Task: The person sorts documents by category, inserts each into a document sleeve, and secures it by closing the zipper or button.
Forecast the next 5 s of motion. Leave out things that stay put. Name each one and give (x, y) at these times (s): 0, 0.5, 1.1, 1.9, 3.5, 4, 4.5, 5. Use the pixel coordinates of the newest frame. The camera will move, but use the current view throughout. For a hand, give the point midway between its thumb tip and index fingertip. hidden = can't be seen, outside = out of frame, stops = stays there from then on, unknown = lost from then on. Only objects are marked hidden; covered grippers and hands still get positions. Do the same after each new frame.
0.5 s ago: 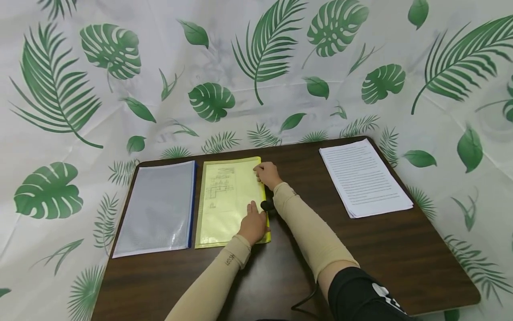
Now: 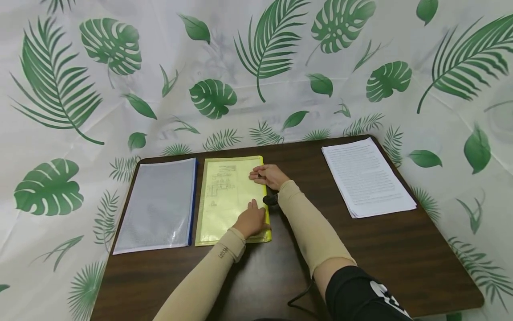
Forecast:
yellow zip document sleeve: (233, 199) (235, 199) (239, 205) stops
paper with printed diagram: (233, 196) (233, 196) (239, 203) (243, 207) stops
left hand: (269, 220) (253, 175) (262, 159) (264, 162) (269, 165) stops
right hand: (257, 170) (258, 171) (257, 177) (257, 186) unknown

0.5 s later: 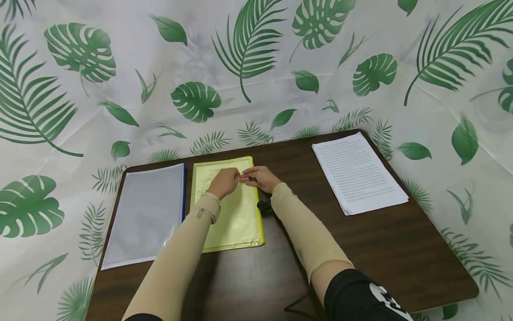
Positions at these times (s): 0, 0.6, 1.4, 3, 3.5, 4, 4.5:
paper with printed diagram: (226, 201) (230, 206) (234, 210) stops
left hand: (242, 177) (251, 160) (253, 163) (259, 166) stops
right hand: (247, 173) (247, 179) (247, 188) unknown

